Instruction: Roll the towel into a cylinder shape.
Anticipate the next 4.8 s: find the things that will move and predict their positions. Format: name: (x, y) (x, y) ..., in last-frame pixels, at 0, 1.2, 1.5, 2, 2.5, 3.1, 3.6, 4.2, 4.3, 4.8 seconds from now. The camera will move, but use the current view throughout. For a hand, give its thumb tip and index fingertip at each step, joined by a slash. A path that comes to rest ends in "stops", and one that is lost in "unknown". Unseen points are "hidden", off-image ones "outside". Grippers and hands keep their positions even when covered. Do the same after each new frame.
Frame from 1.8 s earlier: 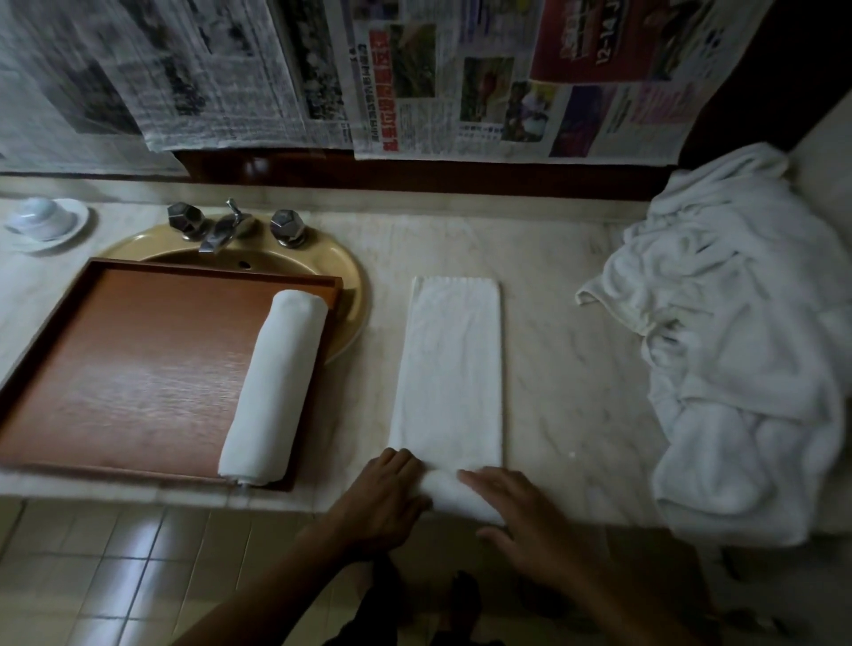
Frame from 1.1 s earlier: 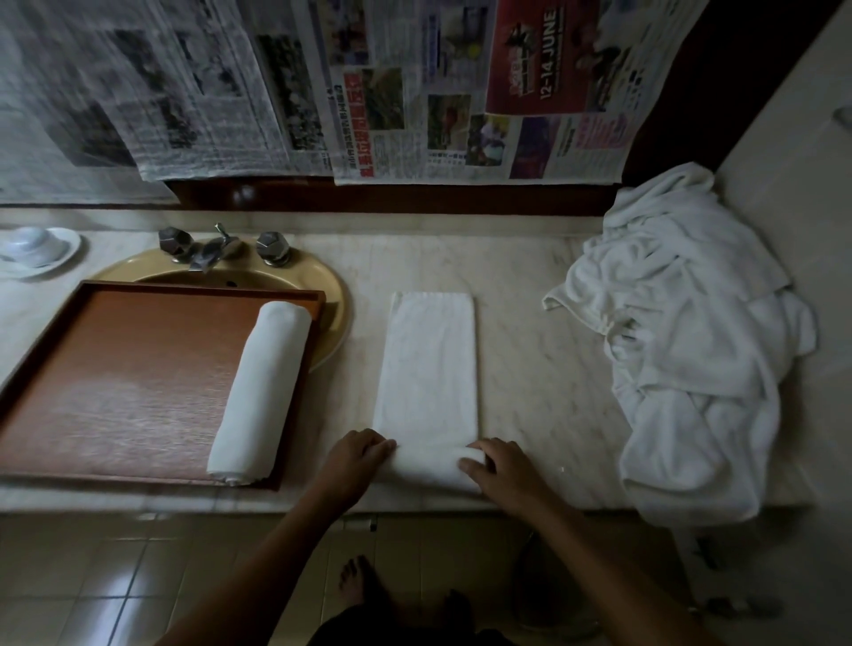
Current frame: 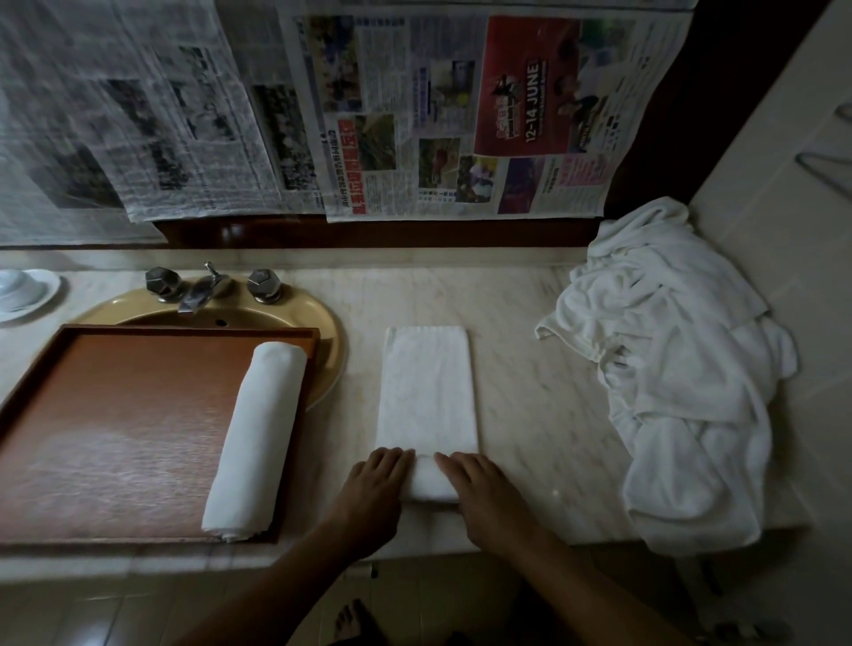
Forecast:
small white towel: (427, 424) (428, 448) (427, 445) (424, 443) (429, 483) (429, 462) (427, 455) (426, 466) (423, 465) (419, 447)
left hand: (404, 500)/(412, 448) (403, 480)/(391, 486) (403, 482)/(384, 458) (400, 502)/(404, 446) (398, 540)/(392, 496) (397, 473)/(392, 471) (416, 530)/(411, 465) (414, 505)/(412, 458) (414, 501)/(409, 453) (395, 460)/(376, 461)
right hand: (465, 509)/(440, 454) (433, 551)/(422, 495) (447, 530)/(428, 483) (438, 498)/(432, 450) (443, 524)/(449, 496) (440, 513)/(430, 485) (441, 520)/(428, 460) (441, 545)/(428, 485) (447, 543)/(428, 471) (431, 476)/(425, 427)

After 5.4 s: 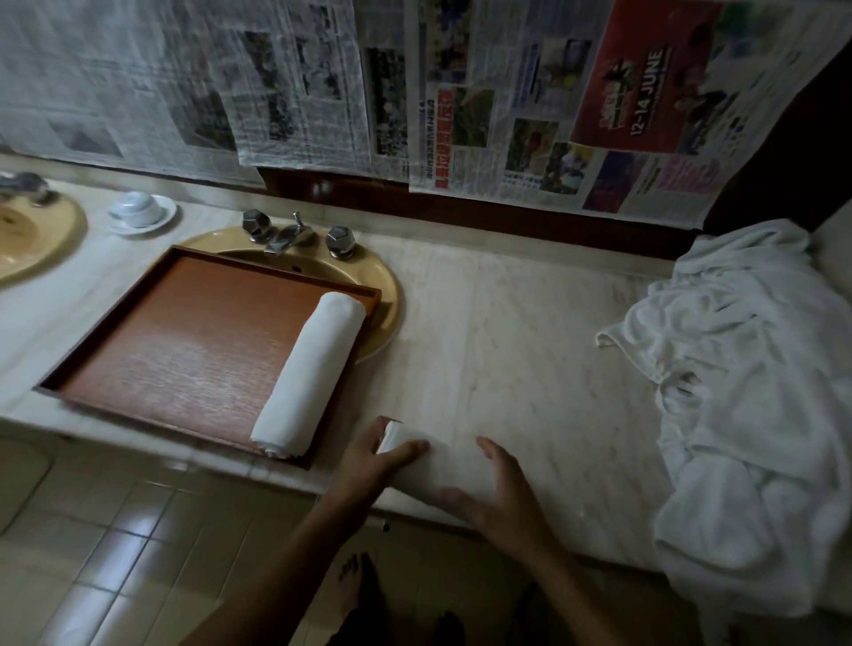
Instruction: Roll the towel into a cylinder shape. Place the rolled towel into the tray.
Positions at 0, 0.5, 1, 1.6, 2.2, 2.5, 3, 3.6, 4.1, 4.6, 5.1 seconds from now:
small white towel: (437, 468) (403, 427) (254, 353) (257, 386) (261, 385) (264, 389) (262, 388) (262, 388) (285, 343) stops
long rolled white towel: (309, 374) (309, 374) (309, 374) (309, 374) (309, 375) (311, 377) (312, 377) (312, 377) (326, 324) (332, 331) (339, 327)
brown wooden tray: (220, 349) (220, 349) (220, 349) (220, 349) (220, 349) (220, 349) (228, 353) (245, 330) (235, 328) stops
left hand: (426, 444)/(411, 438) (369, 410)/(355, 382) (236, 378)/(225, 350) (245, 391)/(255, 371) (258, 392)/(267, 353) (258, 388)/(261, 353) (96, 362)/(74, 362) (114, 353)/(99, 340) (291, 341)/(274, 305) (277, 343)/(281, 320) (268, 330)/(275, 310)
right hand: (439, 485)/(480, 432) (435, 402)/(442, 388) (258, 291)/(269, 299) (283, 322)/(307, 310) (271, 403)/(336, 378) (294, 392)/(339, 392) (319, 392)/(332, 405) (323, 353)/(349, 361) (300, 358)/(351, 328) (304, 359)/(352, 338) (387, 393)/(407, 382)

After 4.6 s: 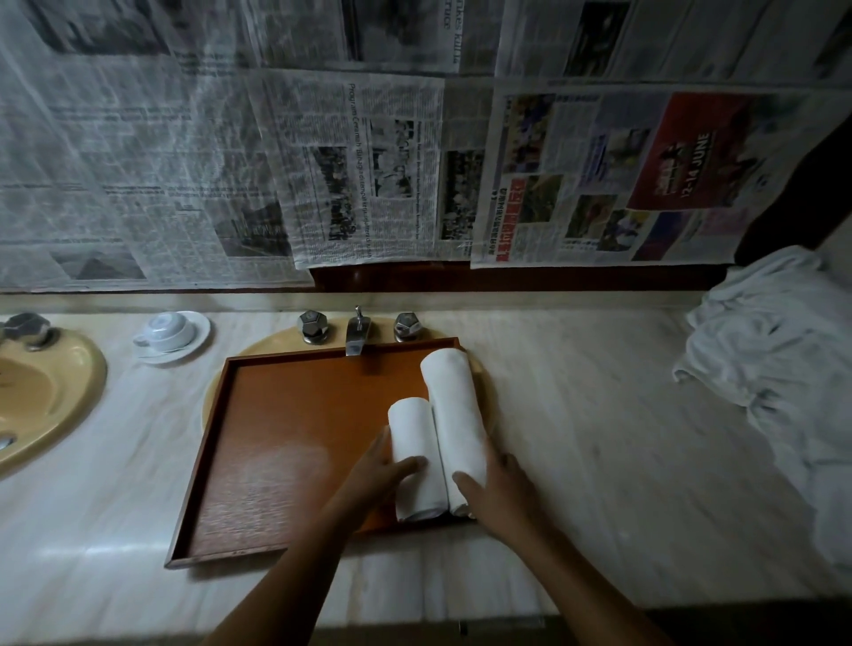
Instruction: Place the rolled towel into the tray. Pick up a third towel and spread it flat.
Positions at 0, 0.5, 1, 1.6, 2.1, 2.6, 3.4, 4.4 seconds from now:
white hand towel with label: hidden hidden hidden hidden hidden (841, 423) (723, 454) (654, 503)
pile of white towels: (783, 366) (783, 366) (783, 366) outside outside outside (847, 394) (816, 383)
left hand: (430, 458)/(398, 427) (429, 449)/(421, 424) (635, 445)/(645, 429) (834, 453)/outside (845, 394)/(837, 408) outside/(824, 407) (674, 428)/(679, 441) (680, 463)/(685, 471)
right hand: (457, 468)/(488, 432) (567, 487)/(572, 468) (761, 496)/(755, 477) outside outside outside outside (643, 472)/(647, 441)

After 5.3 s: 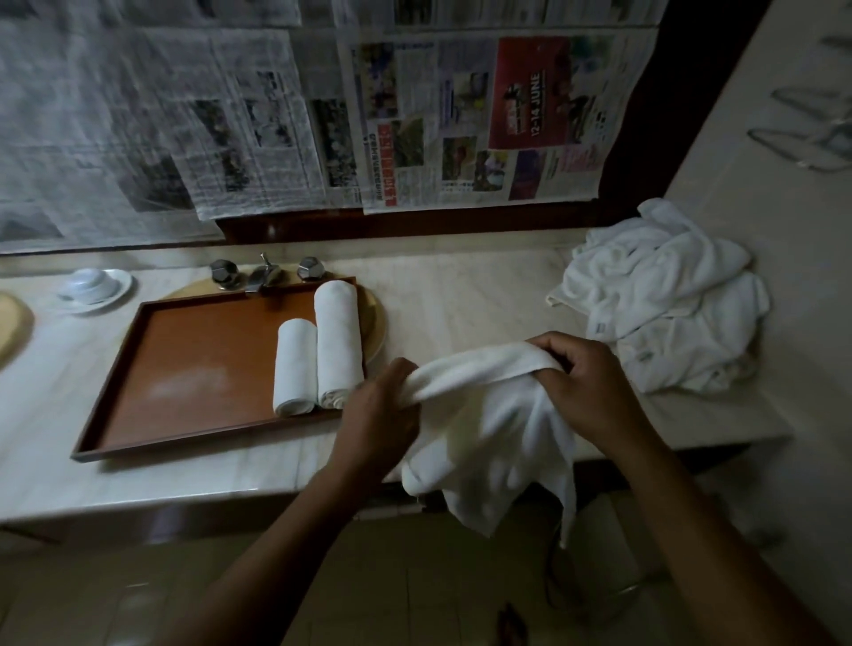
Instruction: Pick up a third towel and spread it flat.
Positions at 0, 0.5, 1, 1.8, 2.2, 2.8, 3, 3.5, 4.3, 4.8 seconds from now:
white hand towel with label: (486, 426) (442, 471) (442, 439) (480, 490) (516, 446) (515, 368) (509, 346) (487, 333) (487, 328) (494, 345)
left hand: (417, 397)/(422, 380) (455, 351)/(456, 352) (376, 400)/(363, 417) (373, 447)/(376, 449) (414, 395)/(414, 398) (419, 276)/(418, 280) (417, 251)/(414, 255) (408, 250)/(399, 248) (448, 276)/(435, 262) (440, 309)/(424, 295)
right hand: (529, 358)/(517, 357) (461, 424)/(477, 359) (547, 338)/(538, 347) (583, 420)/(585, 428) (603, 381)/(627, 404) (563, 269)/(583, 284) (555, 245)/(575, 254) (520, 252)/(529, 258) (498, 274)/(504, 257) (539, 302)/(547, 285)

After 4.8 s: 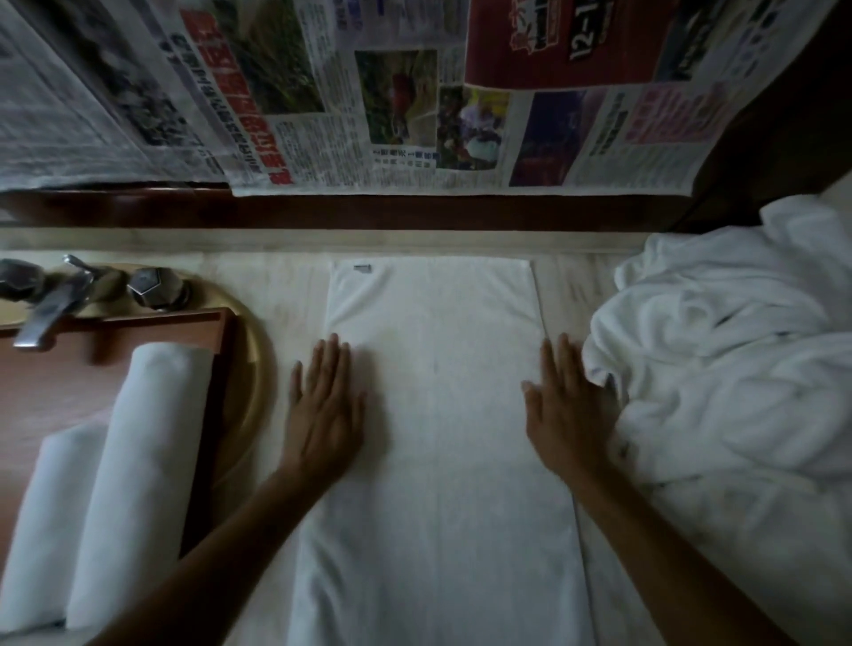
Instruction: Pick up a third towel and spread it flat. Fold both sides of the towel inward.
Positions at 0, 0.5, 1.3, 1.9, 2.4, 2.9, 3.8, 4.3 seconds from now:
white hand towel with label: (439, 459) (441, 500) (438, 503) (426, 522) (432, 510) (429, 492) (434, 492) (391, 485)
left hand: (356, 390)/(339, 351) (331, 505)/(313, 456) (389, 579)/(375, 517) (375, 611)/(359, 546) (395, 597)/(372, 538) (561, 507)/(532, 465) (540, 470)/(541, 480) (352, 455)/(370, 465)
right hand: (534, 382)/(554, 347) (549, 475)/(569, 432) (482, 555)/(500, 499) (479, 591)/(497, 528) (492, 574)/(500, 522) (542, 321)/(545, 305) (535, 275)/(520, 269) (382, 261)/(389, 264)

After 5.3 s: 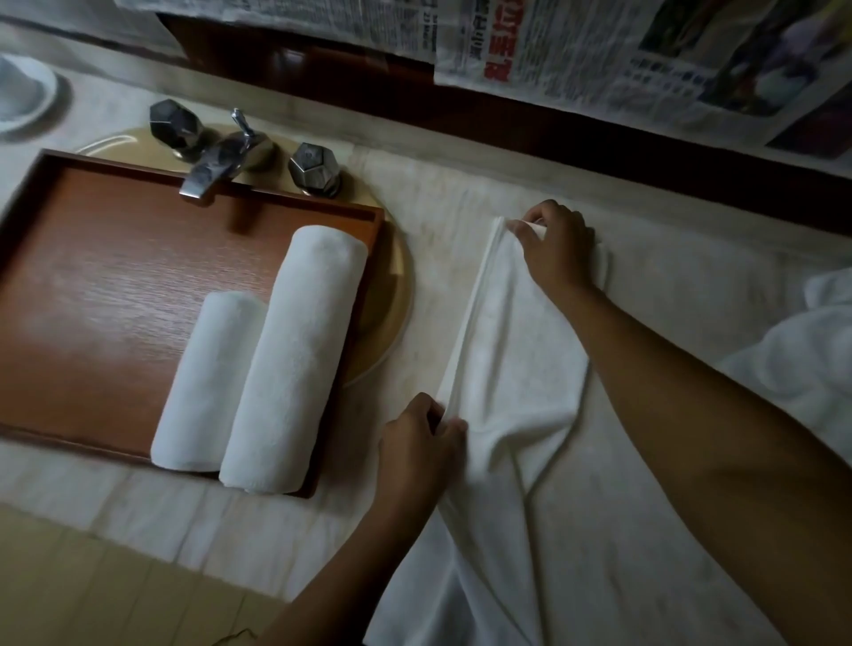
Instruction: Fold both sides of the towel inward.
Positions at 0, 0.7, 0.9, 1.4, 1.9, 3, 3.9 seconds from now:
white hand towel with label: (493, 433) (499, 430) (496, 432) (485, 429) (490, 435) (483, 453) (501, 465)
left hand: (459, 417)/(447, 425) (462, 412)/(450, 421) (458, 425)/(457, 436) (435, 428)/(429, 434) (468, 485)/(483, 486) (376, 564)/(386, 562) outside
right hand: (515, 223)/(529, 230) (502, 307)/(500, 274) (509, 298)/(505, 262) (498, 316)/(501, 281) (490, 352)/(481, 311) (474, 426)/(468, 380) (432, 526)/(420, 468)

